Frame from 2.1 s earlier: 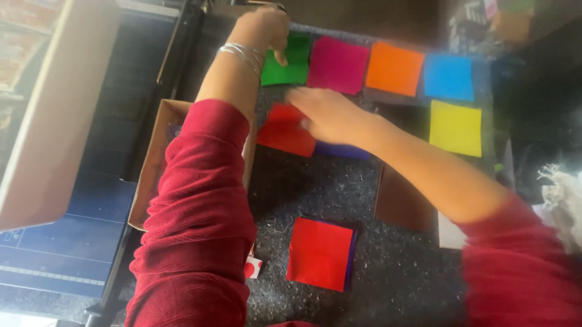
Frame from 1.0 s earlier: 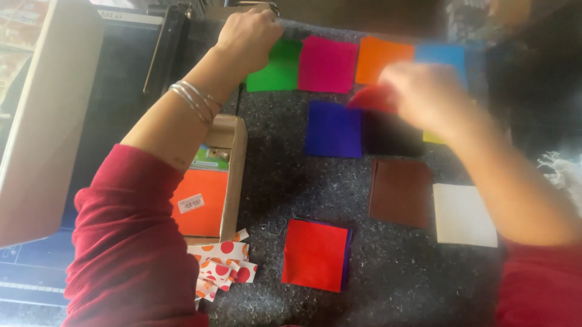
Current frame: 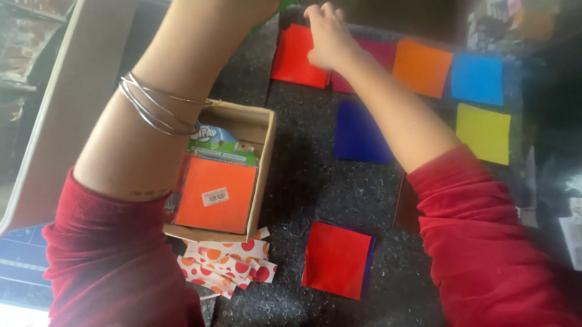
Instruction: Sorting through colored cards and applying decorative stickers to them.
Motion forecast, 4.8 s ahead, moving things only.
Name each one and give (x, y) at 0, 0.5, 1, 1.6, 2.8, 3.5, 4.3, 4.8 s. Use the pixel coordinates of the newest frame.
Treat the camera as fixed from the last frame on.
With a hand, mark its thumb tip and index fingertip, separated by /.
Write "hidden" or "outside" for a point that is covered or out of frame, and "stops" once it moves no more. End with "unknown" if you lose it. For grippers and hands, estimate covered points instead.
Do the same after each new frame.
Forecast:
red card stack: (302, 57) (315, 60) stops
green card stack: (301, 60) (290, 53) (304, 74) (311, 132) (370, 114) stops
magenta card stack: (371, 62) (358, 69) (368, 60) (427, 122) (503, 122) (531, 162) (527, 140) (504, 146)
dark blue card stack: (360, 134) (360, 134) (360, 134) (360, 134) (383, 133) (373, 71) (376, 60) (376, 60)
right hand: (318, 52)/(307, 16) (357, 72)/(360, 35) (370, 62)/(379, 44) (430, 121)/(421, 103) (512, 128)/(506, 111) (528, 165)/(527, 161) outside/(581, 146) (511, 151)/(492, 138)

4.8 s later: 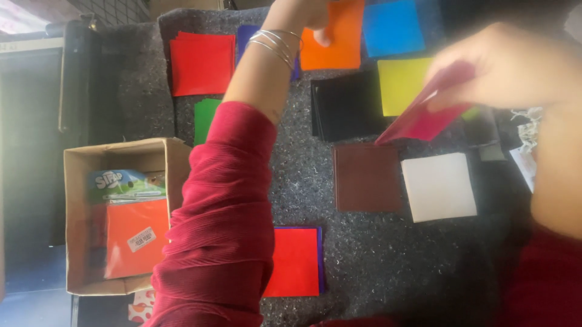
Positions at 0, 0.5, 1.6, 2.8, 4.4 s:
magenta card stack: (427, 104) (479, 99) (502, 150) (522, 131) (403, 32)
orange card stack: hidden (324, 39) (248, 131) (260, 161) (260, 161)
light blue card stack: (393, 27) (393, 27) (393, 27) (393, 27) (273, 39)
right hand: (445, 103)/(424, 94) (478, 99)/(468, 79) (511, 144)/(509, 135) (544, 134)/(537, 117) (401, 37)/(414, 18)

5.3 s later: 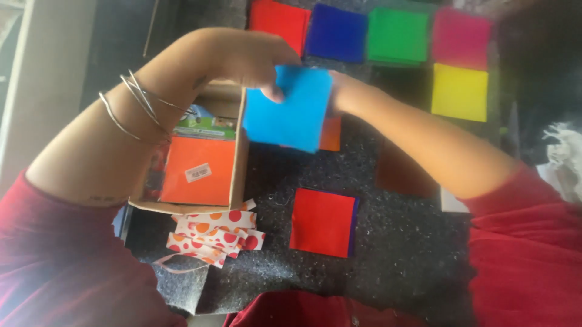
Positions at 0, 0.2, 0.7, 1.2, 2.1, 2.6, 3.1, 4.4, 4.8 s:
orange card stack: (329, 133) (335, 124) (363, 90) (341, 101) (346, 110) stops
light blue card stack: (288, 107) (294, 143) (274, 111) (280, 109) stops
red-topped mixed card stack: (323, 223) (323, 223) (323, 223) (323, 223) (323, 223) (325, 224) (350, 242) (373, 202) (365, 211)
left hand: (283, 102)/(291, 83) (288, 134)/(310, 111) (267, 96)/(268, 94) (267, 95)/(273, 85) (298, 231)/(312, 179) (299, 226)/(309, 189) (324, 234)/(325, 223) (340, 206)/(341, 199) (353, 228)/(351, 212)
right hand: (276, 97)/(298, 92) (319, 114)/(322, 106) (365, 100)/(383, 82) (345, 112)/(351, 89) (469, 192)/(473, 144) (360, 232)/(367, 191) (371, 224)/(377, 199) (396, 202)/(406, 173) (386, 205)/(391, 184)

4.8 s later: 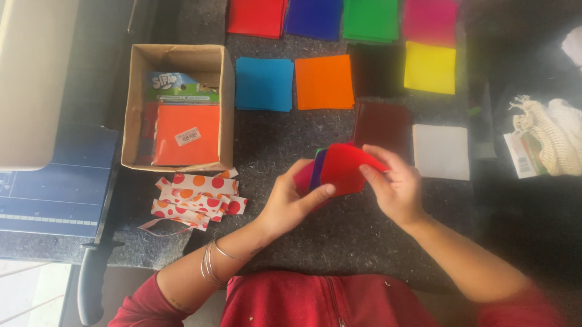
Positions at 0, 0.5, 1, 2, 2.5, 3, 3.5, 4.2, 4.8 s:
red-topped mixed card stack: (338, 170) (344, 186) (338, 188) (326, 203) (320, 189) (315, 181) (322, 186) (313, 189) (327, 194)
single light blue card: hidden hidden hidden (263, 80) (266, 56) (310, 166) hidden hidden hidden
single orange card: hidden hidden hidden hidden hidden hidden (329, 74) (321, 176) hidden
left hand: (329, 188)/(327, 174) (323, 193)/(334, 182) (329, 192)/(335, 183) (324, 201)/(328, 197) (318, 188)/(322, 181) (311, 177)/(310, 175) (317, 190)/(312, 164) (319, 191)/(315, 179) (319, 196)/(316, 169)
right hand: (360, 168)/(364, 148) (348, 180)/(356, 161) (345, 184)/(356, 164) (272, 86)/(277, 49) (277, 43)/(284, 42) (349, 195)/(345, 174) (338, 74)/(347, 60) (348, 177)/(353, 180) (396, 61)/(404, 39)

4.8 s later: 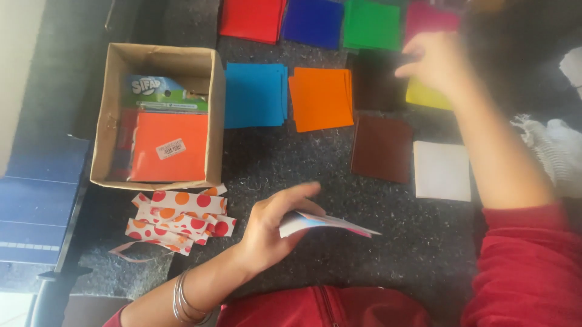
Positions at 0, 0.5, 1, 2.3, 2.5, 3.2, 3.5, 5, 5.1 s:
red-topped mixed card stack: (327, 224) (324, 229) (327, 220) (330, 220) (330, 238) (340, 239) (338, 236) (344, 238) (344, 236)
single black card: (380, 78) (339, 208) hidden hidden hidden hidden hidden hidden hidden
single yellow card: hidden hidden (434, 80) (359, 177) (351, 220) (342, 232) (342, 231) hidden hidden
single white card: hidden hidden hidden hidden hidden hidden hidden (465, 152) (451, 159)
left hand: (317, 222)/(315, 193) (321, 228)/(319, 215) (322, 225)/(302, 172) (324, 218)/(319, 214) (325, 230)/(319, 226) (329, 243)/(323, 204) (332, 242)/(333, 230) (335, 238)/(338, 230) (333, 236)/(337, 229)
right hand: (397, 75)/(406, 52) (373, 224)/(355, 191) (441, 86)/(460, 69) (385, 193)/(398, 191) (385, 244)/(367, 211) (398, 148)/(408, 115) (411, 135)/(420, 123) (485, 156)/(495, 154) (467, 174)/(477, 184)

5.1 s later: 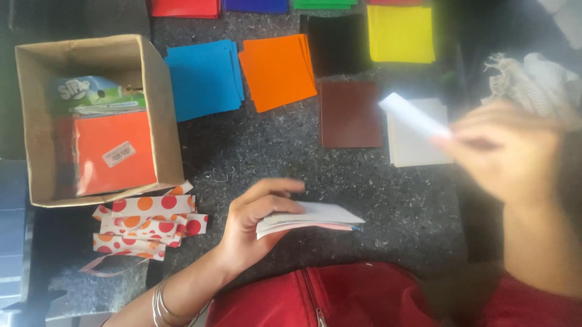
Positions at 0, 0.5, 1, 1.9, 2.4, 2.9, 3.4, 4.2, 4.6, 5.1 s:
red-topped mixed card stack: (310, 219) (303, 230) (303, 214) (289, 207) (311, 201) (312, 212) (321, 205) (306, 152) (321, 137) (307, 155)
single white card: (416, 118) (312, 211) hidden hidden hidden hidden hidden hidden hidden hidden
polka-dot sticker strip: hidden hidden hidden hidden hidden hidden (150, 211) (138, 206) (160, 222) (152, 214)
left hand: (299, 220)/(303, 212) (293, 234)/(286, 221) (311, 224)/(305, 192) (299, 210)/(304, 207) (307, 218)/(312, 203) (305, 223)/(318, 207) (292, 213)/(316, 199) (283, 184)/(295, 177) (273, 189)/(282, 185) (300, 195)/(311, 192)
right hand: (434, 132)/(445, 141) (372, 275)/(346, 212) (313, 216)/(312, 190) (289, 238)/(283, 217) (315, 228)/(326, 165) (318, 231)/(321, 174) (339, 215)/(327, 171) (181, 194)/(168, 193) (195, 203)/(186, 184) (197, 202)/(184, 199)

